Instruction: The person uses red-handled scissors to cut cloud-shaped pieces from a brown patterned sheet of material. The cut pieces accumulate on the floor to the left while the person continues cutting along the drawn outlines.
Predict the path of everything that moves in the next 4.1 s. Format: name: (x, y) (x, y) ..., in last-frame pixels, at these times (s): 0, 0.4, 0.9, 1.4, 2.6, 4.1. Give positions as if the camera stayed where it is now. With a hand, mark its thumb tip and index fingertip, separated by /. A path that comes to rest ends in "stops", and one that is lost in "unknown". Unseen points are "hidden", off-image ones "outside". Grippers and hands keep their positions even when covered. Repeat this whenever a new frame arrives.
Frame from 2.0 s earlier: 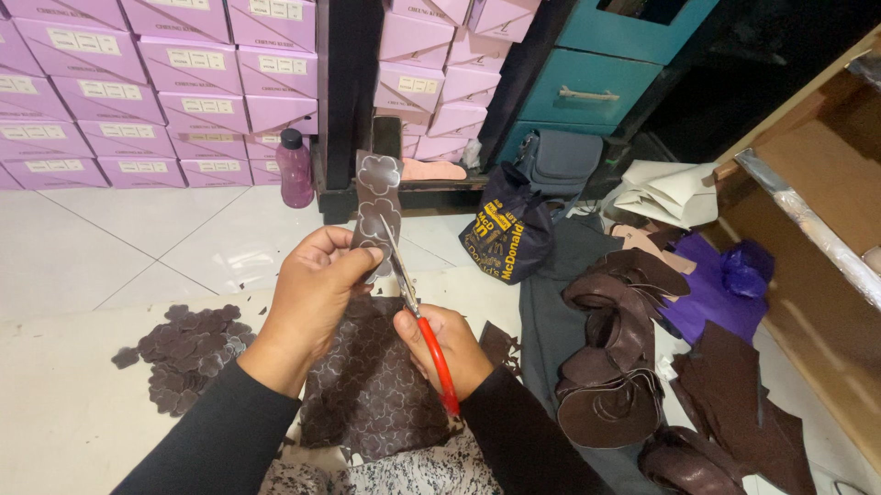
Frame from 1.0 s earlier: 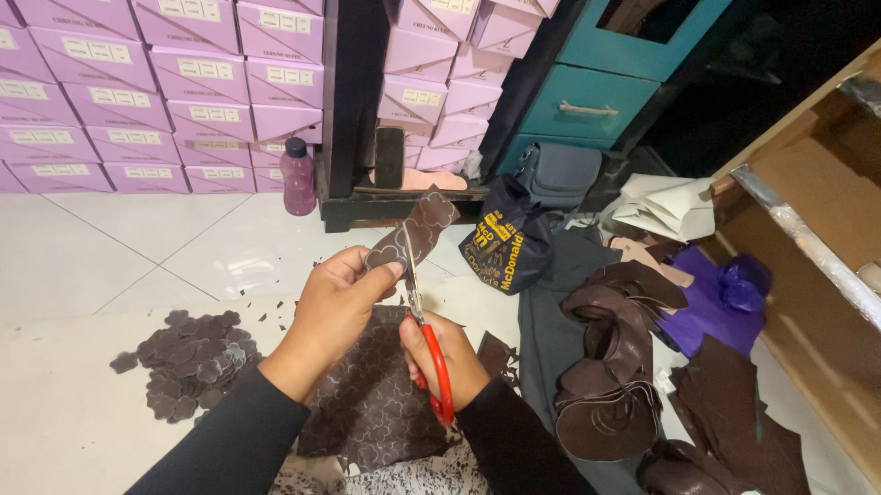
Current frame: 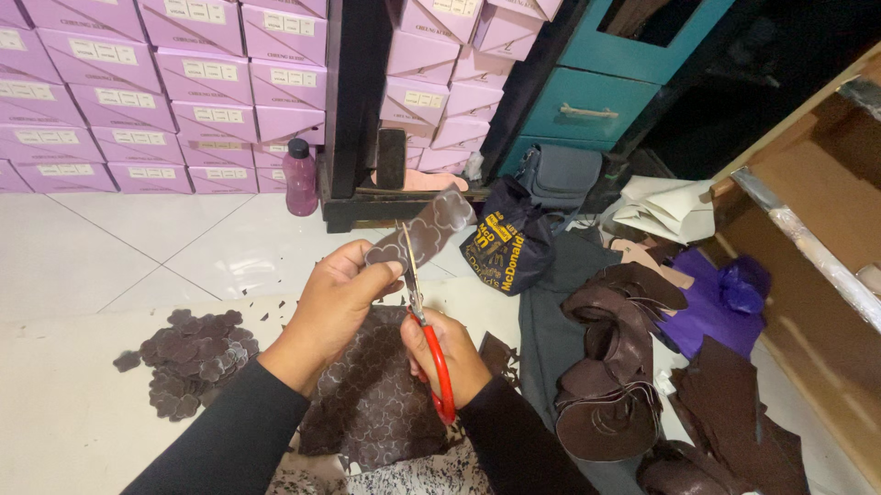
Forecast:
red-handled scissors: (420, 313) (415, 313) (411, 298) (411, 283) (407, 277) (400, 272)
brown strip with drawn outlines: (421, 234) (418, 239) (411, 228) (411, 214) (405, 199) (397, 209)
left hand: (396, 265)/(396, 268) (390, 267)/(389, 270) (385, 255)/(389, 250) (385, 238)/(391, 233) (372, 223)/(377, 221) (367, 223)/(375, 226)
right hand: (406, 323)/(407, 345) (403, 321)/(399, 340) (401, 303)/(407, 331) (400, 286)/(401, 316) (395, 283)/(409, 313) (398, 280)/(389, 303)

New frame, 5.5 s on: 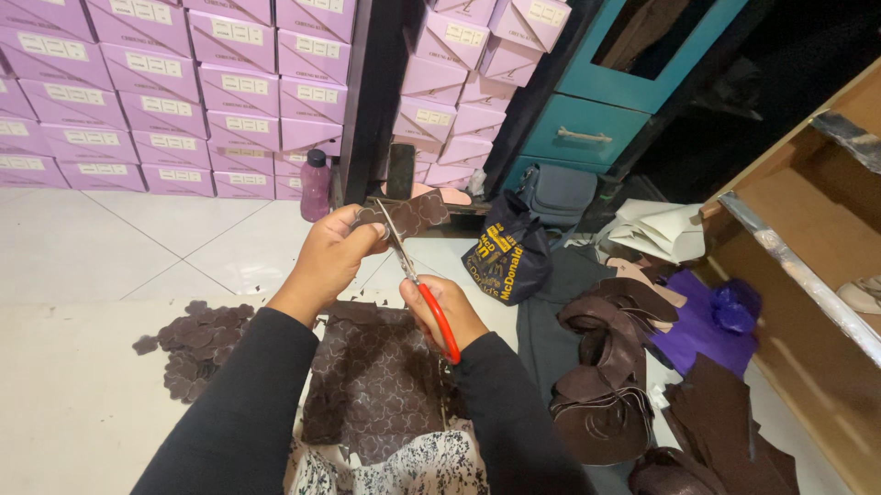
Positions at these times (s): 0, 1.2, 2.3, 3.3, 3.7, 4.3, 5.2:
brown strip with drawn outlines: (406, 216) (419, 219) (420, 212) (430, 223) (419, 223) (425, 231) (415, 258)
left hand: (378, 227)/(389, 223) (386, 227)/(400, 225) (390, 225)/(404, 224) (394, 230)/(398, 238) (388, 233)/(393, 240) (385, 231)/(398, 228) (383, 239)/(385, 242)
right hand: (406, 282)/(419, 312) (403, 278)/(412, 312) (401, 274)/(408, 310) (405, 279)/(409, 312) (408, 279)/(419, 317) (402, 277)/(393, 311) (403, 283)/(391, 321)

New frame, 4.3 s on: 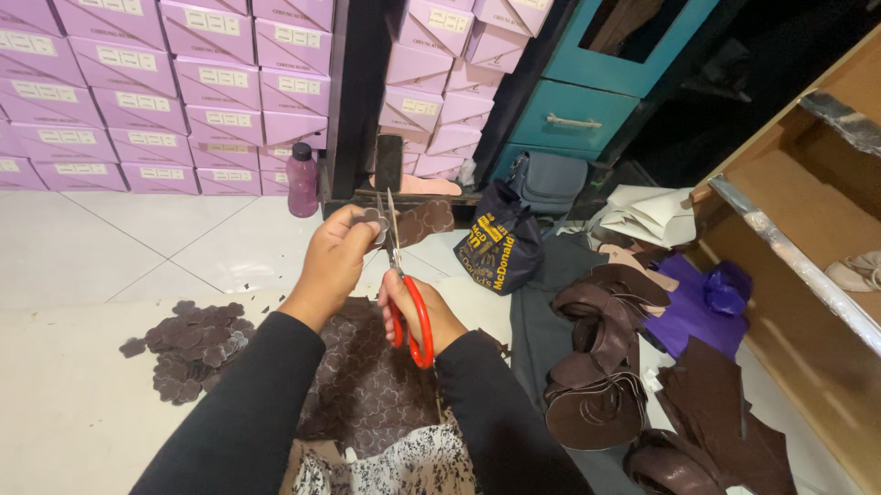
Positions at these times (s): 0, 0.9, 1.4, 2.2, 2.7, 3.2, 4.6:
red-handled scissors: (399, 269) (392, 275) (400, 267) (419, 261) (410, 258) (418, 253) (402, 265)
brown strip with drawn outlines: (414, 223) (404, 251) (425, 241) (436, 238) (425, 234) (427, 231) (421, 238)
left hand: (374, 225)/(387, 221) (371, 232)/(374, 235) (379, 223)/(381, 229) (410, 223)/(408, 223) (397, 220)/(396, 219) (402, 217)/(402, 215) (375, 221)/(382, 222)
right hand: (393, 271)/(385, 305) (393, 277)/(383, 315) (401, 270)/(390, 305) (414, 259)/(401, 293) (404, 254)/(393, 289) (411, 247)/(402, 284) (394, 265)/(377, 263)

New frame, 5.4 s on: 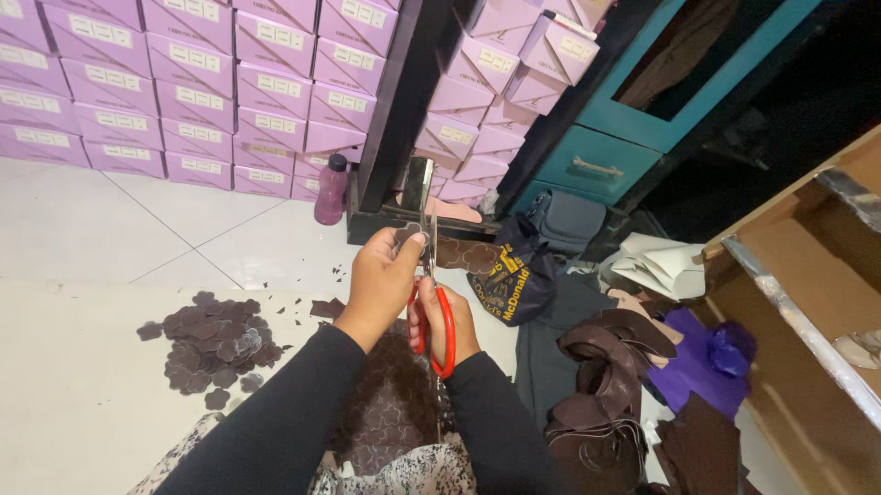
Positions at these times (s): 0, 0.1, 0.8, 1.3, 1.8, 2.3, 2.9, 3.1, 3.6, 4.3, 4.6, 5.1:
brown strip with drawn outlines: (454, 253) (454, 252) (449, 246) (438, 260) (451, 257) (444, 265) (445, 268) (444, 268) (447, 268) (444, 275) (450, 276) (443, 280)
left hand: (419, 237)/(422, 244) (417, 234)/(421, 241) (410, 235)/(416, 240) (404, 235)/(409, 237) (411, 240)/(417, 242) (406, 242)/(413, 243) (409, 242)/(414, 246) (406, 243)/(410, 247) (406, 239)/(413, 241) (399, 244)/(407, 244) (409, 249)/(411, 255) (403, 253)/(401, 261)
right hand: (428, 279)/(405, 294) (427, 278)/(408, 302) (420, 280)/(399, 296) (416, 286)/(400, 297) (420, 283)/(403, 290) (421, 284)/(407, 299) (422, 289)/(406, 295) (421, 289)/(407, 298) (416, 285)/(402, 294) (414, 290)/(401, 301) (421, 286)/(405, 302) (421, 296)/(398, 307)

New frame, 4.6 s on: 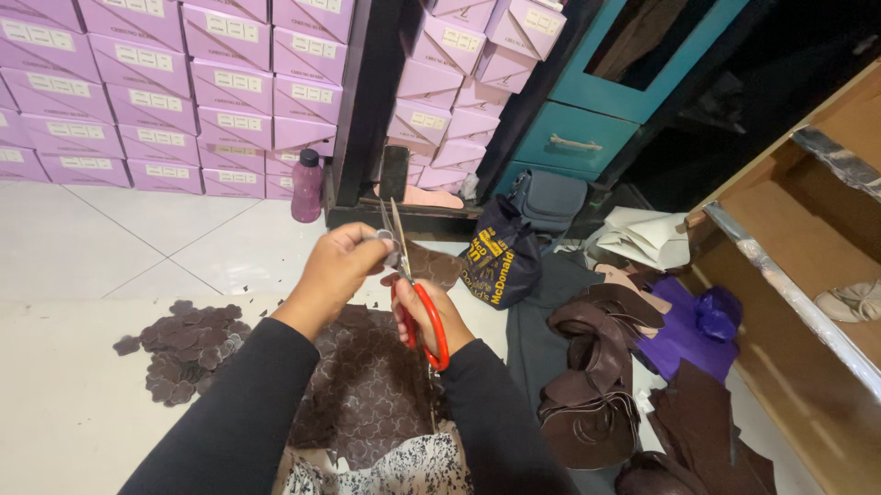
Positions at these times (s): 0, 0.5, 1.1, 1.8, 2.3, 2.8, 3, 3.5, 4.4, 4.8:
red-handled scissors: (407, 276) (402, 282) (406, 276) (430, 274) (450, 271) (430, 271) (428, 272) (445, 269) (413, 284) (407, 282)
brown strip with drawn outlines: (429, 264) (423, 269) (421, 260) (401, 275) (415, 273) (393, 274) (398, 286) (379, 240) (395, 218) (394, 212)
brown cloud-shaped cutout: (387, 249) (379, 254) (380, 245) (376, 256) (247, 267) hidden hidden hidden hidden hidden
left hand: (386, 240)/(389, 246) (379, 244)/(378, 253) (380, 238)/(377, 242) (379, 245)/(380, 248) (258, 250)/(255, 246) (373, 248)/(368, 240) (398, 264)/(402, 257) (372, 237)/(373, 217) (385, 230)/(376, 229) (383, 229)/(375, 229)
right hand: (401, 277)/(387, 294) (400, 287)/(380, 300) (400, 280)/(383, 295) (401, 280)/(425, 254) (427, 278)/(439, 260) (408, 285)/(413, 272) (407, 288)/(413, 271) (420, 270)/(436, 259) (399, 287)/(392, 274) (391, 287)/(385, 277)

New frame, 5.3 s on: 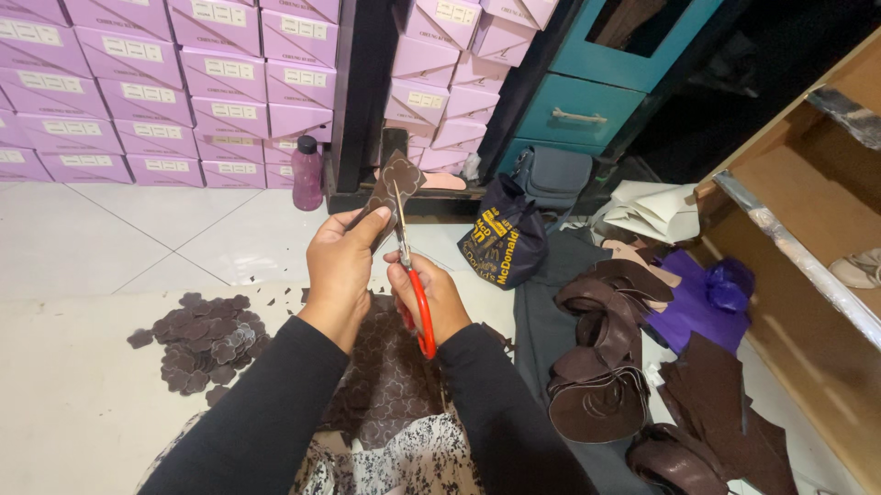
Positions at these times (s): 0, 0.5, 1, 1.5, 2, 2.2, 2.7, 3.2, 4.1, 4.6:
red-handled scissors: (407, 264) (406, 262) (412, 265) (402, 236) (389, 257) stops
brown strip with drawn outlines: (391, 191) (387, 188) (394, 194) (382, 182) (373, 210) (372, 209) (367, 200) (371, 203) (370, 211) (380, 199)
left hand: (382, 212)/(375, 211) (379, 210)/(372, 209) (381, 210)/(374, 206) (383, 197)/(379, 192) (370, 223)/(365, 219) (368, 223)/(363, 221) (366, 222)/(359, 220) (366, 218)/(361, 218) (361, 224)/(358, 222) (371, 208)/(374, 213)
right hand: (392, 267)/(385, 262) (389, 261)/(382, 268) (397, 270)/(393, 275) (392, 239)/(398, 266) (377, 261)/(378, 280) (376, 260)/(376, 275) (369, 255)/(371, 274) (373, 258)/(368, 268) (381, 265)/(379, 277) (376, 259)/(375, 268)

